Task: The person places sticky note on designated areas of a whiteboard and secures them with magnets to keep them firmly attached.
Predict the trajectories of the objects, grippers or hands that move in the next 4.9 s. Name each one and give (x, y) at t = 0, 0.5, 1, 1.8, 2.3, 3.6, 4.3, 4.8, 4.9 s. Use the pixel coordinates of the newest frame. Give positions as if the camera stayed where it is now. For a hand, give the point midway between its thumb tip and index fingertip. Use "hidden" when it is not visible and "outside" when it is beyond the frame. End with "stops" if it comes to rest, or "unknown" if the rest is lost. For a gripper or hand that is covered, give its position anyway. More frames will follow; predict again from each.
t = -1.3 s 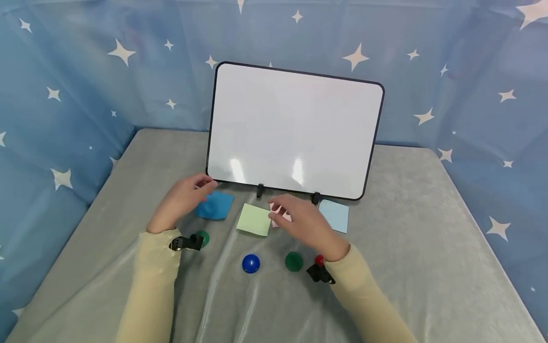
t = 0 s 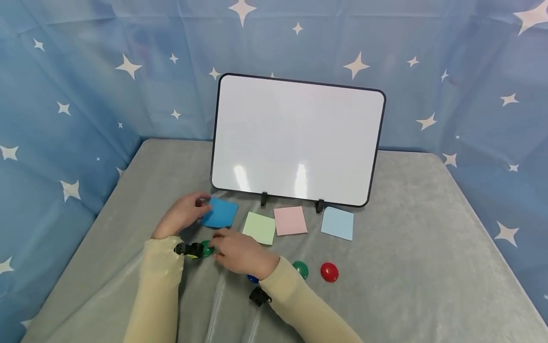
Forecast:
bright blue sticky note: (220, 213) (222, 213) (220, 215) (218, 216) (220, 216) (225, 191) (242, 176) (246, 155) (246, 150)
green round magnet: (206, 249) (206, 251) (206, 252) (205, 255) (206, 259) (228, 237) (243, 202) (257, 191) (258, 190)
left hand: (217, 203) (217, 208) (214, 213) (210, 217) (214, 215) (221, 188) (235, 172) (240, 151) (239, 146)
right hand: (217, 252) (214, 254) (211, 257) (211, 259) (212, 262) (235, 238) (251, 204) (264, 192) (266, 191)

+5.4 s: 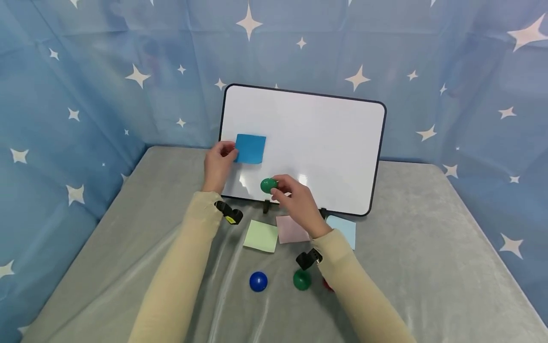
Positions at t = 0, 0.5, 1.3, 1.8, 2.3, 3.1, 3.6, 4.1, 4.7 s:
green round magnet: (269, 186) (271, 173) (264, 155) (250, 140) (247, 134) (243, 130) stops
right hand: (277, 187) (280, 175) (273, 157) (260, 142) (256, 134) (253, 130) (254, 129) (261, 135) (267, 149)

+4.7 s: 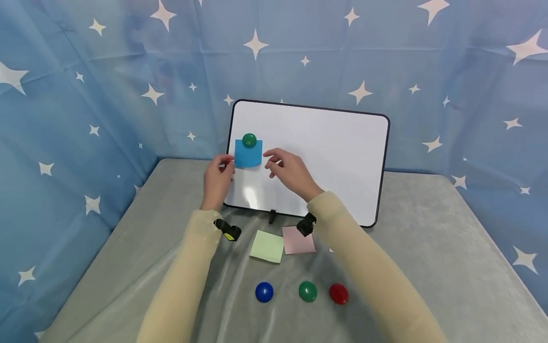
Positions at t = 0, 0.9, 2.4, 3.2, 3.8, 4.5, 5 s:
left hand: (240, 160) (262, 181) (267, 222) (272, 238) (265, 238) stops
right hand: (272, 160) (281, 192) (286, 249) (278, 266) (272, 275) (267, 292) (272, 297)

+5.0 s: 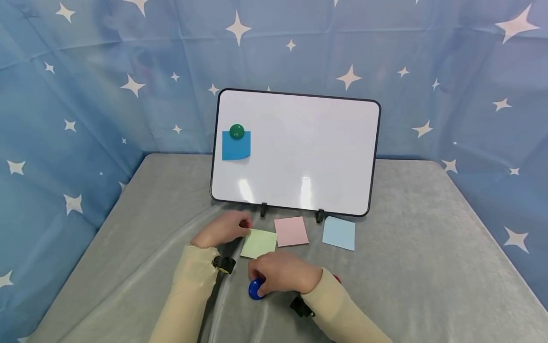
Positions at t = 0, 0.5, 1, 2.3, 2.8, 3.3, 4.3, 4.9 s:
light green sticky note: (259, 244) (263, 241) hidden (272, 172) (273, 158) (262, 150) stops
blue round magnet: (257, 289) (259, 287) (262, 278) (277, 228) (286, 207) (292, 192) (288, 156) (278, 142)
right hand: (263, 291) (264, 288) (267, 279) (284, 229) (294, 207) (301, 192) (297, 156) (288, 143)

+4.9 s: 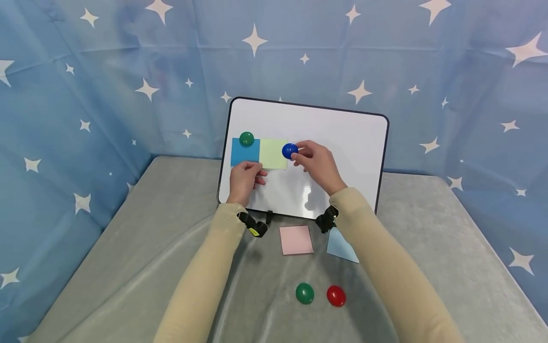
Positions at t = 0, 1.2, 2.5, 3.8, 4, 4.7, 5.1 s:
blue round magnet: (290, 151) (278, 140) stops
left hand: (268, 164) (269, 165) (269, 167) (275, 182) (278, 188) (283, 203) (273, 196)
right hand: (299, 152) (288, 140) (290, 140) (308, 168) (318, 181) (321, 203) (322, 214)

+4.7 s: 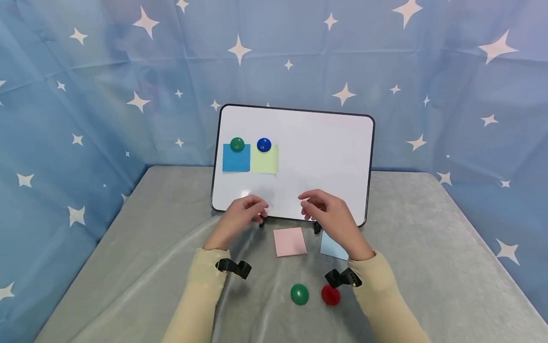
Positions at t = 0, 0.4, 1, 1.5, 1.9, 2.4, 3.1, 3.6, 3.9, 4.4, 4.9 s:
left hand: (272, 205) (262, 198) (270, 209) (281, 221) (283, 228) (287, 233) (291, 241) stops
right hand: (308, 203) (309, 214) (312, 229) (307, 241) (304, 247) (299, 264) (302, 285) (302, 291) stops

